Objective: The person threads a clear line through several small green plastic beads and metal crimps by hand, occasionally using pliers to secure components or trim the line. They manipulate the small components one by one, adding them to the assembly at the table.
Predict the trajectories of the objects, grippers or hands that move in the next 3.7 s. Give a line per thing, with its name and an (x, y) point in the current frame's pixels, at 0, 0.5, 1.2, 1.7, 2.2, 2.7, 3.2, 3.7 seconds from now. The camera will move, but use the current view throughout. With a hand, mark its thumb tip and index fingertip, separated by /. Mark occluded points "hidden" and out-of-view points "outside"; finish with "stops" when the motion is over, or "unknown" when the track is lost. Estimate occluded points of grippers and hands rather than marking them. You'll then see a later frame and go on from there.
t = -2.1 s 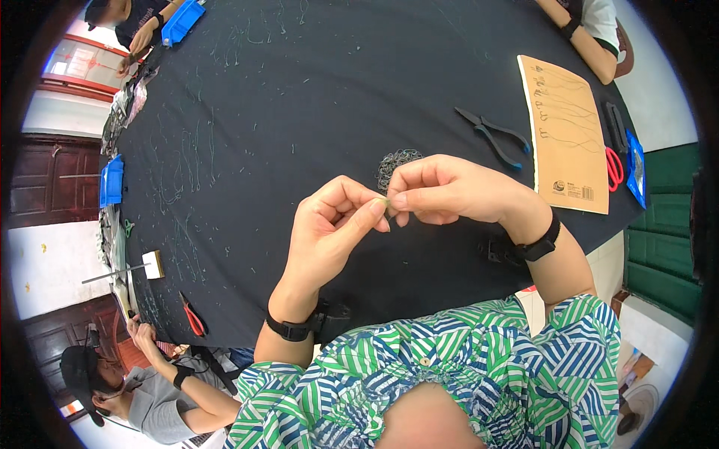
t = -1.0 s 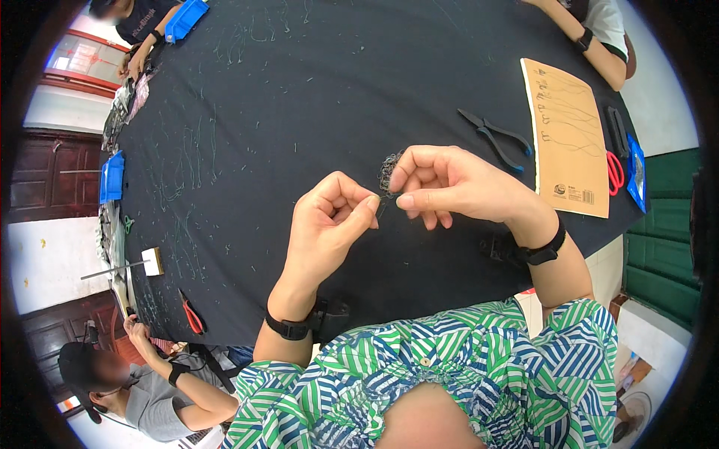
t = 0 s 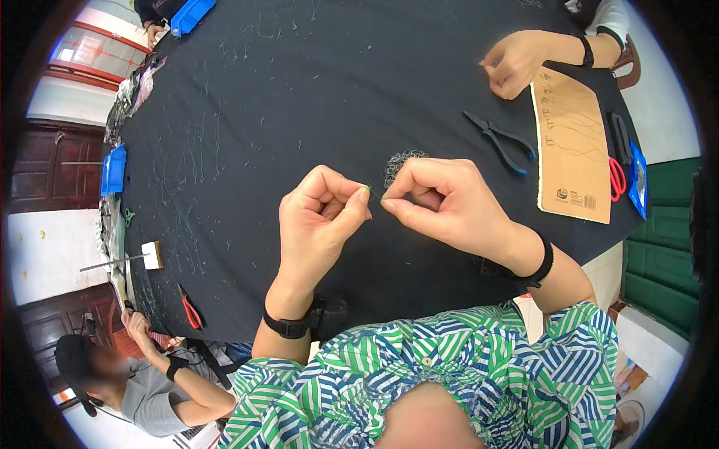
green fishing line with tied hook: (372, 192) (384, 204) (377, 195) (385, 197) (372, 187) (385, 195) (371, 186) (384, 191)
left hand: (363, 191)/(357, 194) (376, 210)/(367, 214) (371, 198)/(363, 202) (377, 204)/(367, 209) (364, 188)/(359, 195) (375, 203)/(370, 202) (363, 189)/(358, 192) (372, 199)/(368, 198)
right hand: (398, 209)/(405, 203) (390, 194)/(398, 198) (396, 199)/(395, 192) (388, 189)/(399, 193) (394, 214)/(398, 212) (394, 183)/(401, 183) (393, 217)/(401, 213) (391, 181)/(396, 183)

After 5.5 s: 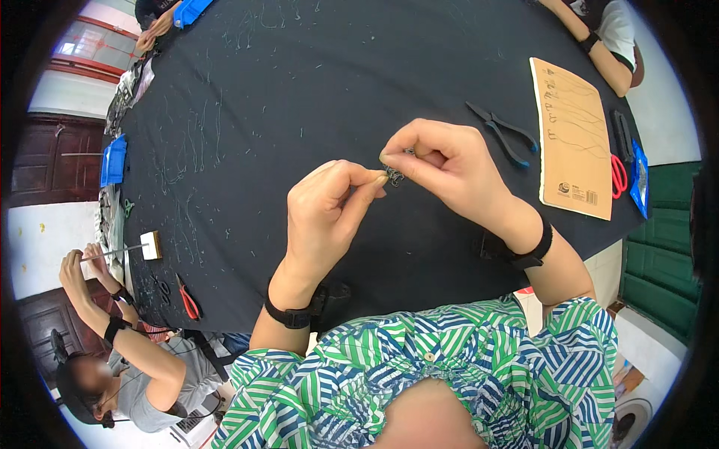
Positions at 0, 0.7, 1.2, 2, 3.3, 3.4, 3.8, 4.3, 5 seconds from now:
black pliers with blue-tipped handles: (501, 130) (501, 130) (501, 130) (501, 130) (501, 130) (496, 126) (450, 124) (397, 169) (445, 114)
green fishing line with tied hook: (388, 174) (378, 170) (388, 177) (309, 138) (315, 155) (315, 156) (329, 152) (343, 158) (335, 147)
left hand: (376, 181)/(372, 181) (366, 174)/(362, 173) (380, 182)/(371, 183) (298, 145)/(306, 142) unknown
right hand: (398, 162)/(396, 159) (391, 188)/(399, 185) (392, 164)/(396, 166) (396, 199)/(403, 202) (488, 128)/(498, 110) (499, 149)/(512, 136) (468, 146)/(481, 135) (426, 200)/(437, 177) (459, 144)/(476, 130)

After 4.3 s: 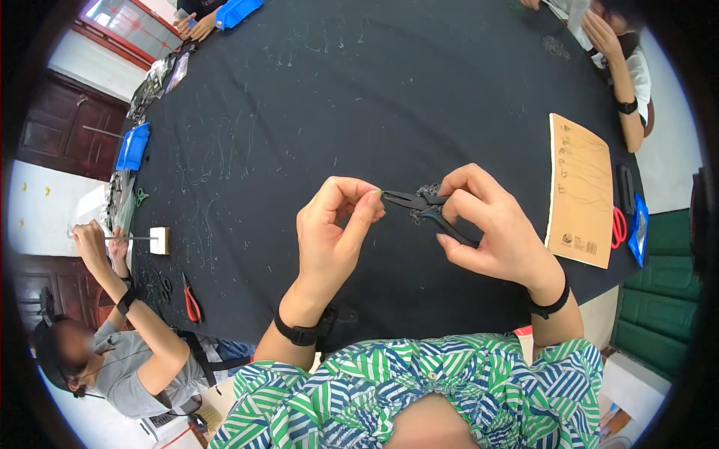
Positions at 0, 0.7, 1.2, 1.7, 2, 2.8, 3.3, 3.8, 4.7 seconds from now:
black pliers with blue-tipped handles: (434, 212) (476, 167) (553, 137) (522, 178) (514, 180) (537, 199) stops
green fishing line with tied hook: (380, 193) (372, 181) (355, 176) (336, 178) (370, 184) (420, 220) (419, 222) (425, 181) (479, 155)
left hand: (375, 194)/(374, 194) (363, 187)/(359, 189) (346, 180)/(344, 184) (325, 178)/(327, 180) (357, 187)/(358, 188) (405, 224)/(408, 218) (409, 225)/(405, 226) (399, 199)/(398, 202) (459, 177)/(461, 180)
right hand: (449, 241)/(462, 222) (482, 193)/(498, 181) (550, 155)/(561, 157) (522, 202)/(539, 195) (516, 202)/(529, 192) (431, 226)/(433, 229) (436, 228)/(438, 222) (477, 137)/(475, 142) (515, 127)/(529, 132)

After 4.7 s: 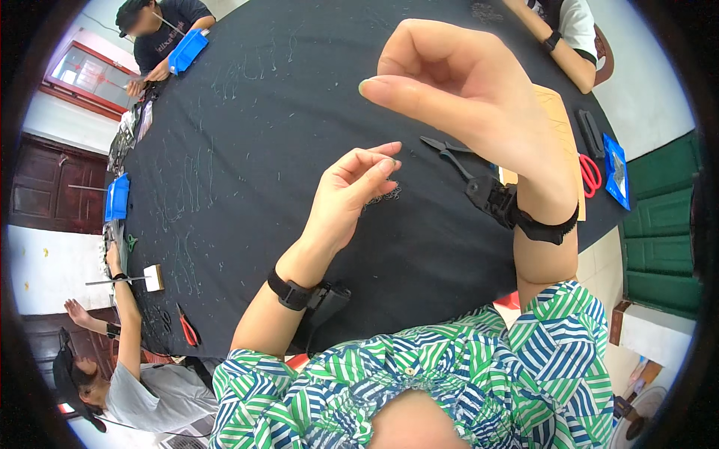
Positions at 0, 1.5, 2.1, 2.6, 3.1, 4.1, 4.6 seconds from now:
green fishing line with tied hook: (382, 135) (325, 173) (319, 181) (296, 200) (235, 224) (267, 213) (315, 182)
left hand: (386, 162)/(391, 164) (315, 183)/(315, 176) (313, 192)/(308, 180) (256, 227)/(254, 227) (133, 243)/(134, 246) (157, 277)/(159, 280) (172, 291)/(177, 293)
right hand: (371, 96)/(396, 95) (337, 175)/(342, 164) (336, 178)/(336, 170) (348, 176)/(354, 169) (361, 179)/(366, 174) (397, 129)/(404, 126) (479, 76)/(482, 74)

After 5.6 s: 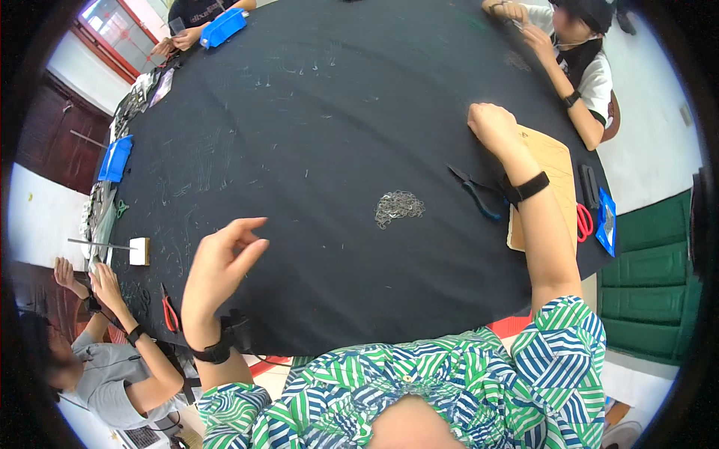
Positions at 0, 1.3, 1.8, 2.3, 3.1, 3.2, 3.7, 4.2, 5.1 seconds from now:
loose green fishing line: hidden hidden (478, 129) (395, 185) (407, 210) (403, 211) (402, 215) (393, 211) (383, 203)
left hand: (263, 245)/(260, 223) (318, 267)/(320, 244) (320, 268)/(321, 244) (338, 245)/(343, 213) (325, 227)/(326, 201) (370, 225)/(373, 199) (395, 220)/(395, 221) (387, 216)/(384, 217) (378, 206)/(377, 210)
right hand: (473, 122)/(477, 121) (482, 124)/(484, 125) (484, 122)/(486, 123) (403, 282)/(408, 271) (422, 204)/(427, 197) (421, 207)/(425, 200) (416, 212)/(418, 204) (440, 174)/(441, 169) (421, 189)/(422, 188)

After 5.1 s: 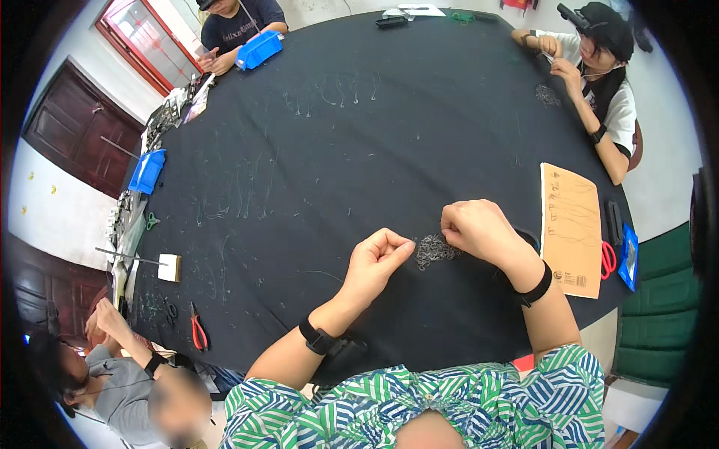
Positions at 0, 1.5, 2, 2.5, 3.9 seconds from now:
loose green fishing line: (413, 242) (412, 238) (397, 223) (395, 227) (394, 228)
small metal fishing hook: hidden (439, 227) (412, 235) (402, 227) (399, 229)
left hand: (409, 245)/(407, 249) (406, 242)/(406, 244) (390, 227)/(390, 230) stops
right hand: (451, 229)/(451, 229) (446, 220)/(447, 218) (417, 231)/(415, 236) (409, 224)/(398, 229) (410, 231)/(414, 225)

